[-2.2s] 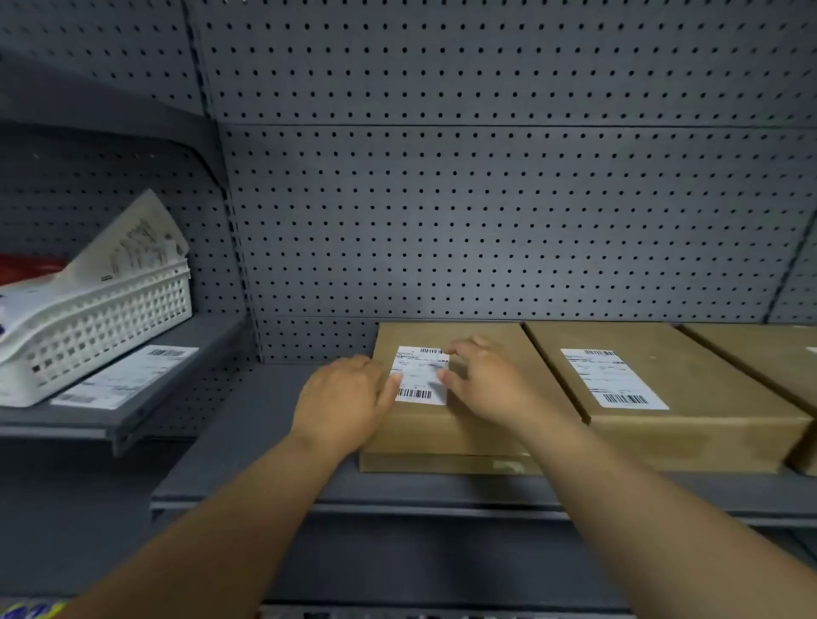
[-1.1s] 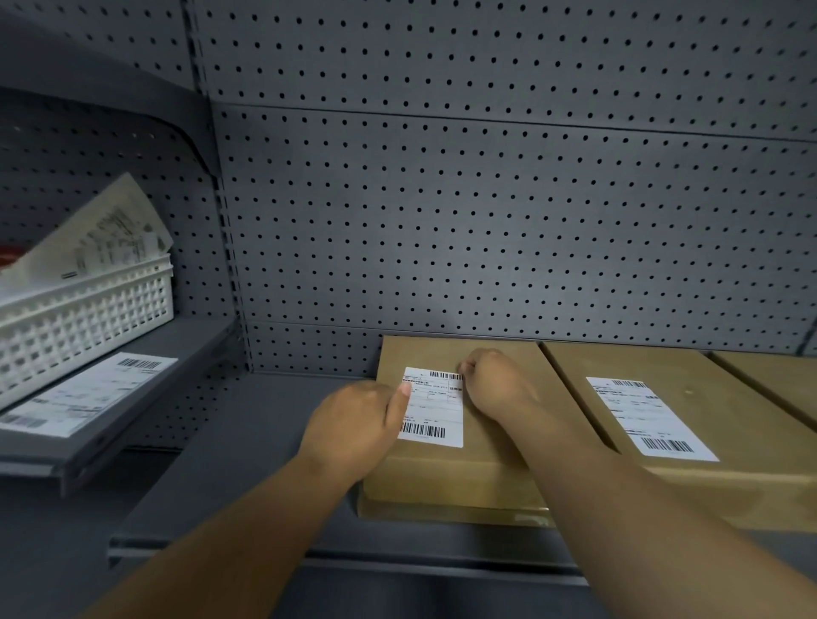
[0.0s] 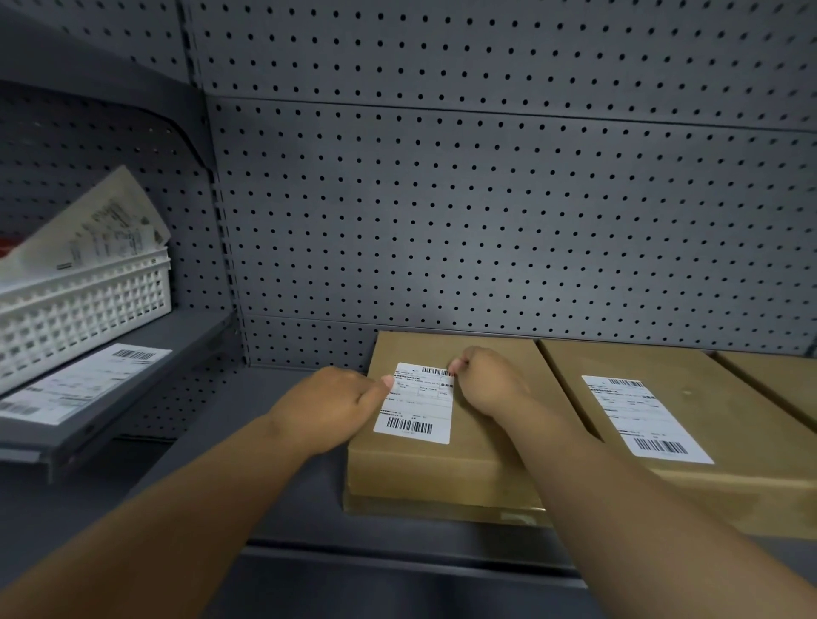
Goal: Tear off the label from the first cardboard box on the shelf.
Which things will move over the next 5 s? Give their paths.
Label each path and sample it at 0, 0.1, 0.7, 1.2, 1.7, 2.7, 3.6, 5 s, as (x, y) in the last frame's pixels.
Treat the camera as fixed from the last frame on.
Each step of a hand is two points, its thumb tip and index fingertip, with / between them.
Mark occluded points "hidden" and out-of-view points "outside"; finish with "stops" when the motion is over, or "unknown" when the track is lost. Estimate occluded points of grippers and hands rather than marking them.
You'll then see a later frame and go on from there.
white shipping label: (416, 402) (416, 402) (416, 402) (417, 403) (417, 394) (413, 406) (486, 331) (292, 342)
left hand: (389, 368)/(366, 413) (391, 370)/(364, 414) (393, 373)/(371, 410) (391, 376)/(378, 407) (388, 377)/(374, 409) (388, 376)/(374, 408) (389, 369)/(360, 416) (304, 341)/(284, 336)
right hand: (463, 359)/(453, 369) (467, 353)/(462, 364) (470, 368)/(457, 373) (430, 365)/(441, 364) (444, 356)/(438, 363) (394, 350)/(401, 349) (517, 274)/(524, 289) (383, 423)/(379, 422)

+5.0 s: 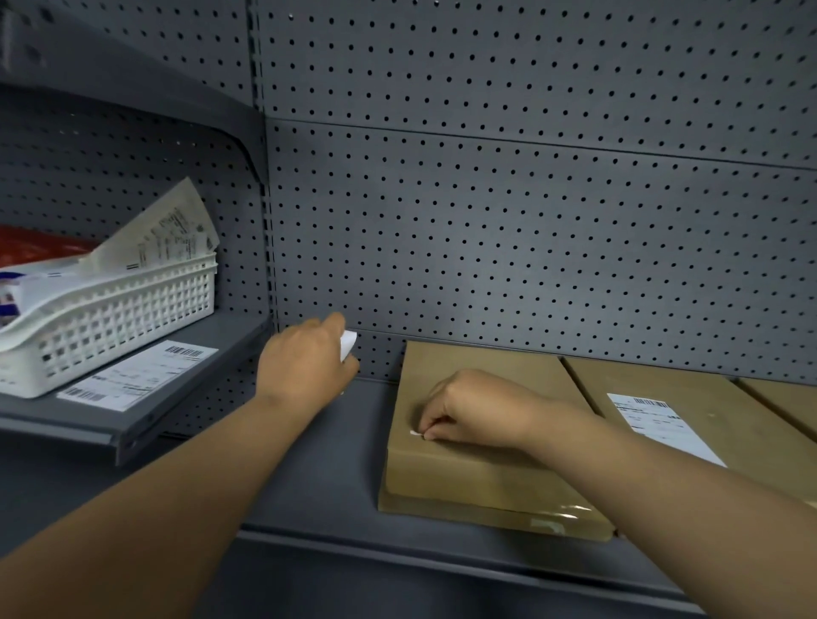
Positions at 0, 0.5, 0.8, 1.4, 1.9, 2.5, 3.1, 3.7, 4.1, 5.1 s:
white shipping label: (347, 345) (357, 357) (359, 365) (360, 380) (379, 393) (390, 385) (361, 376) (365, 372) (367, 374) (371, 380)
left hand: (346, 346)/(330, 340) (352, 360)/(358, 325) (354, 368)/(362, 351) (392, 376)/(355, 377) (408, 384)/(401, 380) (410, 378)/(400, 388) (370, 361)/(361, 363) (370, 359)/(363, 354) (372, 359)/(366, 352) (376, 367)/(368, 359)
right hand: (421, 427)/(415, 427) (417, 420)/(413, 424) (423, 423)/(415, 426) (420, 414)/(417, 419) (419, 397)/(421, 407) (408, 377)/(407, 387) (462, 385)/(464, 389) (408, 414)/(411, 416) (411, 390)/(413, 393) (453, 400)/(455, 403)

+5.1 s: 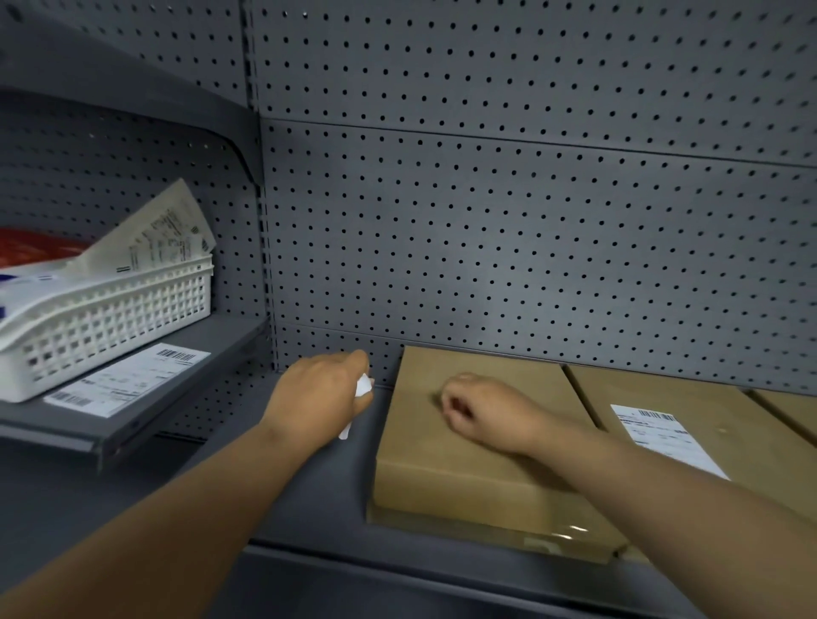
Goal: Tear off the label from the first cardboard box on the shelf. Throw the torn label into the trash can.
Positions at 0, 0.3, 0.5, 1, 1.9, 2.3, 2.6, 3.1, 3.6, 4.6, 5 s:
white shipping label: (363, 388) (366, 398) (361, 401) (454, 376) (623, 411) (607, 426) (604, 423) (609, 418) (773, 330) outside outside
left hand: (367, 375)/(360, 366) (370, 385)/(364, 375) (369, 387)/(361, 378) (463, 364)/(456, 349) (620, 409)/(618, 416) (613, 421)/(599, 419) (612, 424)/(598, 420) (618, 419)/(604, 415) (797, 331)/(785, 313) outside outside
right hand: (448, 410)/(450, 413) (401, 439)/(403, 442) (472, 403)/(475, 405) (553, 432)/(552, 435) (624, 389)/(609, 403) (624, 395)/(616, 407) (622, 397)/(619, 410) (630, 398)/(613, 410) (805, 341)/(775, 334) outside outside

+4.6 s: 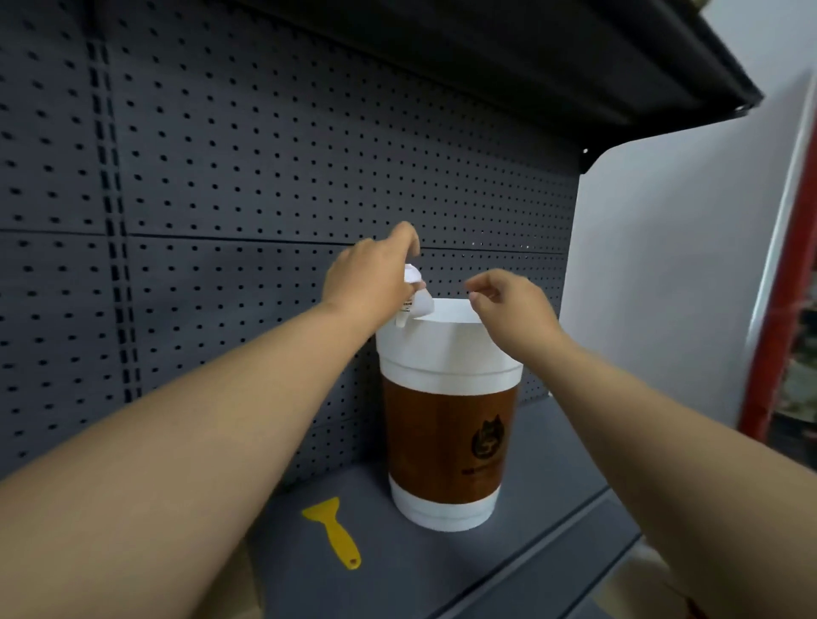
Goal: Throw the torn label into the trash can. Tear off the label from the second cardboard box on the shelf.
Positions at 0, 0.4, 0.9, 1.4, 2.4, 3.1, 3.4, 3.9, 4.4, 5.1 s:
white shipping label: (414, 294) (445, 295) (438, 311) (430, 319) hidden hidden hidden hidden hidden hidden
left hand: (418, 274)/(408, 251) (466, 295)/(433, 269) (427, 315)/(423, 294) (463, 283)/(421, 286) (437, 290)/(426, 309) (193, 365)/(154, 412) outside outside outside outside
right hand: (476, 288)/(464, 280) (496, 268)/(485, 264) (488, 278)/(481, 275) (490, 287)/(486, 281) (481, 282)/(475, 282) (256, 347)/(250, 345) outside outside outside outside

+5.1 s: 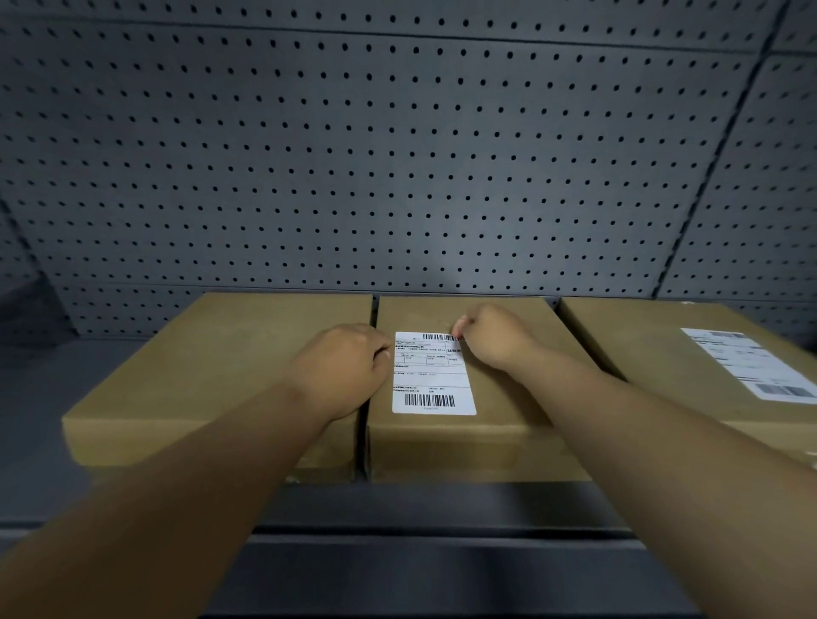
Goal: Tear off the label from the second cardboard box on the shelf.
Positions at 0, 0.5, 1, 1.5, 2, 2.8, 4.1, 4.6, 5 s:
small torn strip of white label: hidden hidden hidden hidden hidden hidden hidden (462, 323) (508, 268)
right hand: (467, 321)/(455, 342) (482, 333)/(467, 347) (457, 339)/(469, 337) (460, 325)/(460, 342) (459, 328)/(459, 340) (448, 325)/(448, 330) (400, 334)/(406, 340) (447, 288)/(455, 307) (502, 236)/(497, 263)

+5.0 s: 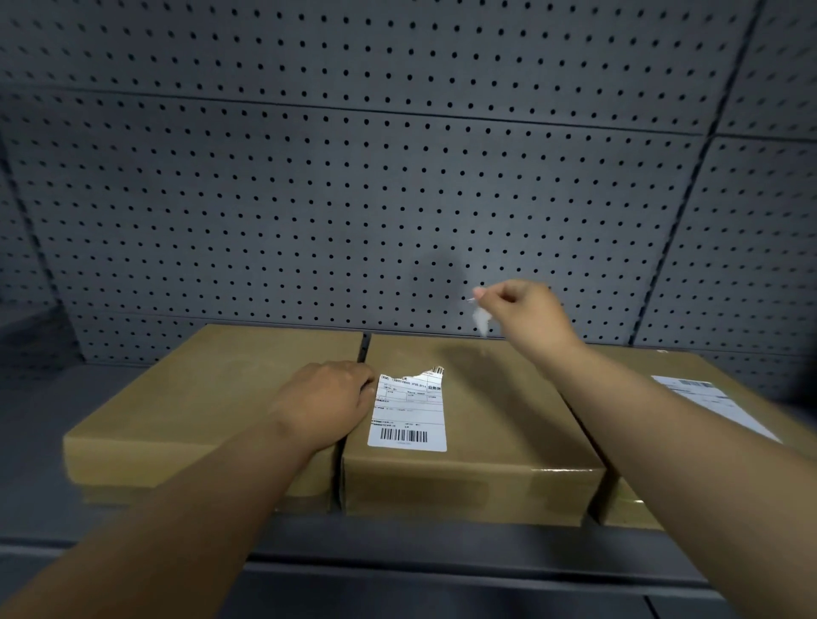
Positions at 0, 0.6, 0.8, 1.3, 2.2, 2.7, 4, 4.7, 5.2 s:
white shipping label: (408, 410) (408, 410) (408, 410) (408, 410) (408, 410) (408, 410) (409, 407) (465, 300) (433, 333)
small torn strip of white label: (481, 314) (411, 318) (410, 318) (374, 334) hidden hidden hidden hidden hidden
left hand: (373, 378)/(372, 381) (400, 332)/(410, 313) (402, 340)/(409, 316) (336, 333)/(368, 325) (351, 373)/(369, 369) (341, 373)/(377, 350) (371, 398)/(378, 394) (369, 399)/(375, 394) (396, 333)/(372, 303)
right hand: (476, 285)/(471, 309) (432, 291)/(407, 315) (438, 291)/(410, 315) (435, 362)/(429, 370) (444, 432)/(436, 437) (445, 435)/(433, 438) (441, 416)/(443, 421) (505, 278)/(496, 283) (438, 302)/(439, 311)

